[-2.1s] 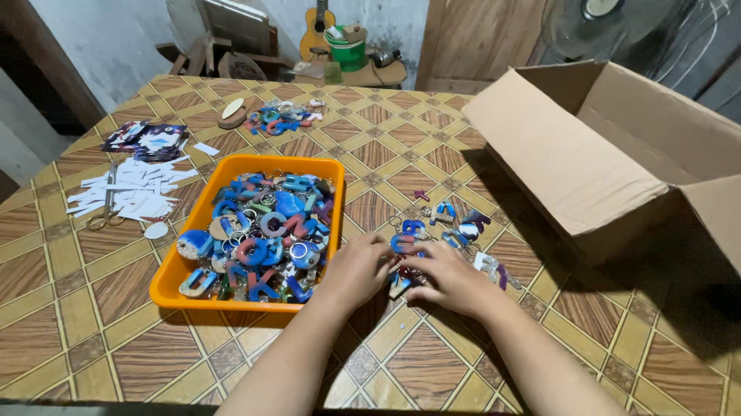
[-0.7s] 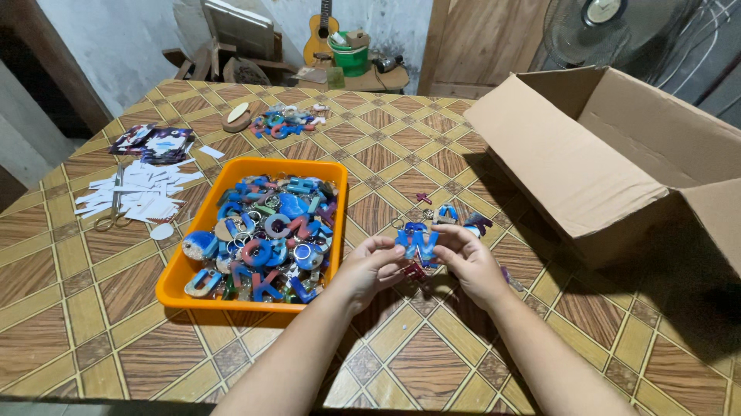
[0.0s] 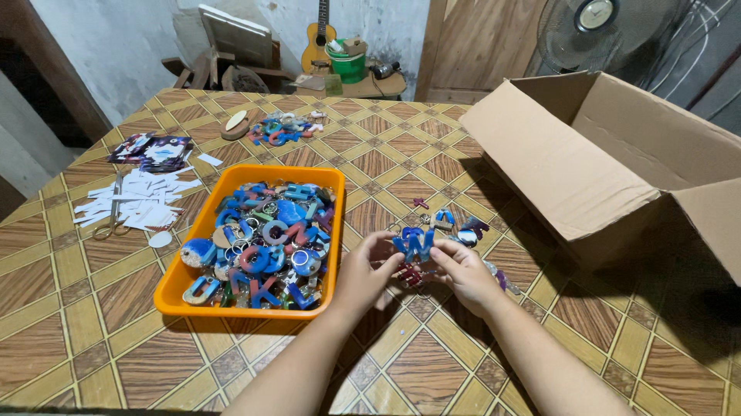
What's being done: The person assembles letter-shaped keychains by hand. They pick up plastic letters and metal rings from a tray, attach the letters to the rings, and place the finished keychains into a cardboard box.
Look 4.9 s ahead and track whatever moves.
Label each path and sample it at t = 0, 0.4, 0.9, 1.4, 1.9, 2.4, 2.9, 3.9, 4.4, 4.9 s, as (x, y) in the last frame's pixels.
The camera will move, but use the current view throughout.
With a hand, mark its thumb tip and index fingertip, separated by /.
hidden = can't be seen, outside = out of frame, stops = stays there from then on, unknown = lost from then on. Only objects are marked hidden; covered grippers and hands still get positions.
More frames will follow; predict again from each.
left hand: (402, 258)/(396, 234) (399, 251)/(399, 232) (348, 223)/(392, 224) (351, 224)/(396, 223) (394, 248)/(399, 228) (398, 250)/(382, 220) (392, 246)/(369, 216) (400, 248)/(394, 227) (393, 244)/(395, 230) (385, 240)/(400, 236)
right hand: (430, 248)/(420, 242) (437, 244)/(429, 238) (415, 269)/(414, 246) (419, 268)/(418, 245) (431, 248)/(420, 258) (423, 255)/(418, 275) (427, 257)/(433, 285) (438, 247)/(430, 258) (439, 242)/(433, 266) (439, 240)/(428, 260)

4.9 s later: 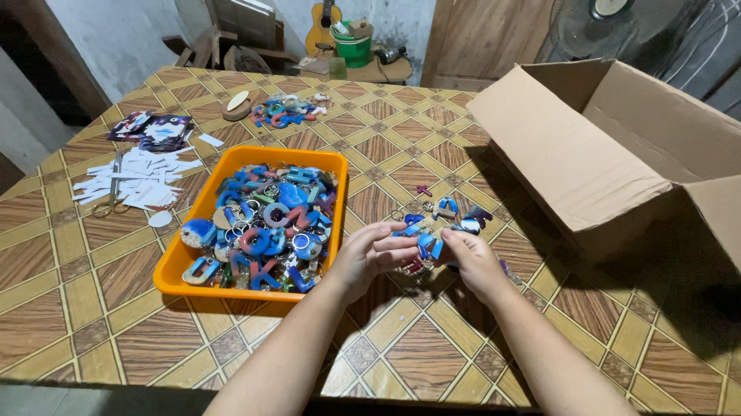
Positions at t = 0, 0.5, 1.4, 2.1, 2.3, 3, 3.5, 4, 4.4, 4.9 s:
blue letter W keychain: (426, 240) (412, 234) (305, 200) (273, 209) (265, 212) stops
dark red letter E keychain: (412, 266) (412, 266) (412, 266) (403, 261) (406, 257) (416, 244) (425, 254) (416, 263) stops
left hand: (388, 228)/(404, 224) (386, 222)/(389, 215) (292, 187)/(291, 168) (281, 187)/(275, 177) (339, 203)/(339, 195) (410, 258)/(409, 234) (421, 278)/(413, 225) (365, 214)/(376, 199) (341, 207)/(367, 196) (386, 233)/(371, 198)
right hand: (443, 230)/(432, 249) (424, 257)/(422, 229) (451, 233)/(445, 233) (405, 276)/(417, 261) (417, 271)/(414, 245) (435, 245)/(431, 223) (437, 243)/(429, 236) (430, 249)/(421, 242) (422, 256)/(415, 248) (426, 255)/(418, 247)

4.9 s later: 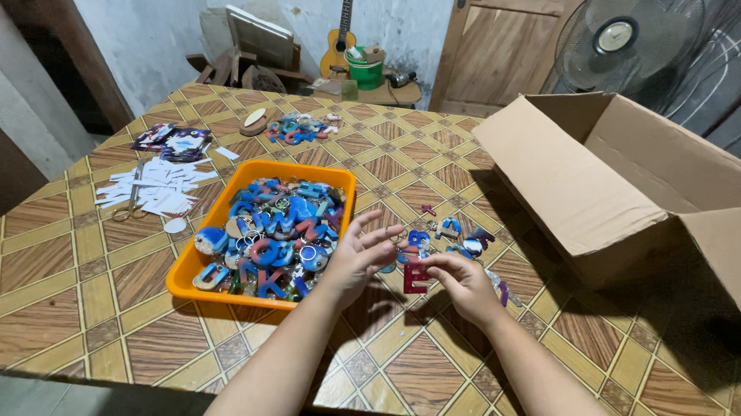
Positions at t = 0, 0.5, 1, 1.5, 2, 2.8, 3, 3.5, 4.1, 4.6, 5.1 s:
dark red letter E keychain: (416, 277) (413, 281) (419, 276) (418, 275) (418, 277) (326, 210) (343, 211) (359, 223) (350, 222) (351, 220) (313, 218)
teal letter O keychain: (387, 266) (387, 266) (387, 266) (387, 266) (387, 266) (387, 266) (395, 278) (403, 280) (406, 278) (406, 277) (416, 276)
left hand: (392, 246)/(379, 212) (397, 251)/(368, 211) (394, 246)/(392, 229) (387, 236)/(381, 218) (397, 244)/(394, 226) (340, 209)/(332, 194) (356, 217)/(336, 190) (368, 228)/(350, 207) (355, 221)/(334, 206) (349, 224)/(336, 211) (317, 215)/(309, 200)
right hand: (429, 269)/(422, 261) (425, 273)/(417, 265) (435, 270)/(426, 260) (432, 269)/(426, 259) (431, 268)/(423, 260) (390, 292)/(388, 267) (393, 295)/(402, 285) (404, 291)/(405, 284) (409, 286)/(409, 281) (410, 285)/(409, 279) (415, 276)/(413, 272)

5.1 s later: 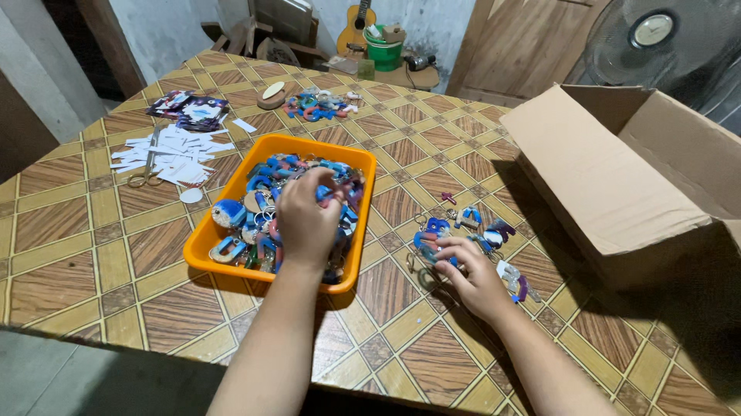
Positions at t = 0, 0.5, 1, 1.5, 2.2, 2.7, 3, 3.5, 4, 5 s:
dark red letter E keychain: (337, 196) (299, 207) stops
teal letter O keychain: (438, 263) (451, 252) (446, 247) (440, 253) (436, 258) (430, 255) (424, 249) (406, 224) (395, 233) (382, 241)
left hand: (341, 193)/(335, 177) (434, 245)/(434, 235) (428, 245)/(424, 241) (417, 228)/(405, 216) (406, 211)/(402, 216) (406, 225)/(427, 204) (383, 215)/(418, 193) (354, 204)/(409, 184) (300, 195)/(379, 163) (357, 182)/(384, 180)
right hand: (437, 264)/(434, 259) (470, 242)/(453, 245) (463, 245)/(451, 243) (437, 272)/(441, 250) (429, 276)/(446, 249) (423, 284)/(446, 243) (429, 276)/(450, 237) (436, 268)/(451, 234) (441, 267)/(447, 235) (495, 234)/(499, 218)

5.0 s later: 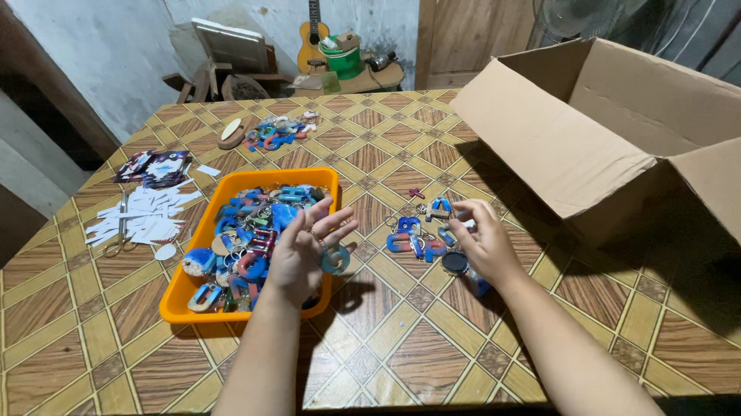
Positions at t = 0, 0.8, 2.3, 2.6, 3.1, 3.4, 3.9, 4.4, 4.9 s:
teal letter O keychain: (336, 259) (382, 286) (398, 287) (385, 278) (389, 272) (347, 250) hidden hidden hidden
dark blue letter keychain: (480, 285) (480, 285) (480, 285) (480, 285) (480, 285) (480, 285) (480, 285) (406, 272) (402, 264)
left hand: (298, 208)/(331, 198) (319, 227)/(393, 221) (375, 253)/(364, 228) (381, 255)/(390, 268) (386, 250)/(394, 250) (357, 230)/(351, 213) (258, 214)/(257, 224) (325, 225)/(322, 220) (388, 257)/(391, 245)
right hand: (451, 223)/(454, 207) (379, 307)/(381, 263) (414, 247)/(409, 250) (391, 280)/(390, 256) (398, 269)/(390, 261) (417, 249)/(426, 215) (446, 240)/(443, 231) (408, 277)/(408, 263) (411, 268)/(407, 257)

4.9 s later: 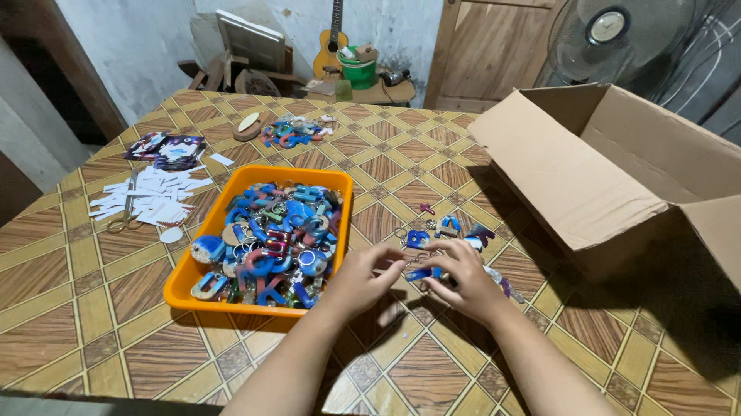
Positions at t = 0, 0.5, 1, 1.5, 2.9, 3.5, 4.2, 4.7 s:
dark blue letter keychain: (418, 274) (420, 273) (433, 272) (430, 290) (411, 296) (407, 301) (410, 306) (385, 268)
pink and blue straight letter keychain: (435, 272) (440, 267) (453, 268) (447, 270) hidden (434, 270) stops
left hand: (405, 265)/(408, 254) (416, 280)/(418, 264) (421, 291)/(412, 231) (419, 280)/(418, 257) (415, 277)/(411, 254) (411, 282)/(414, 251) (415, 299)/(418, 256) (388, 261)/(375, 216)
right hand: (423, 279)/(420, 268) (418, 285)/(425, 247) (431, 264)/(429, 261) (428, 268)/(425, 265) (431, 266)/(429, 256) (438, 260)/(437, 251) (440, 257)/(439, 248) (438, 266)/(435, 255)

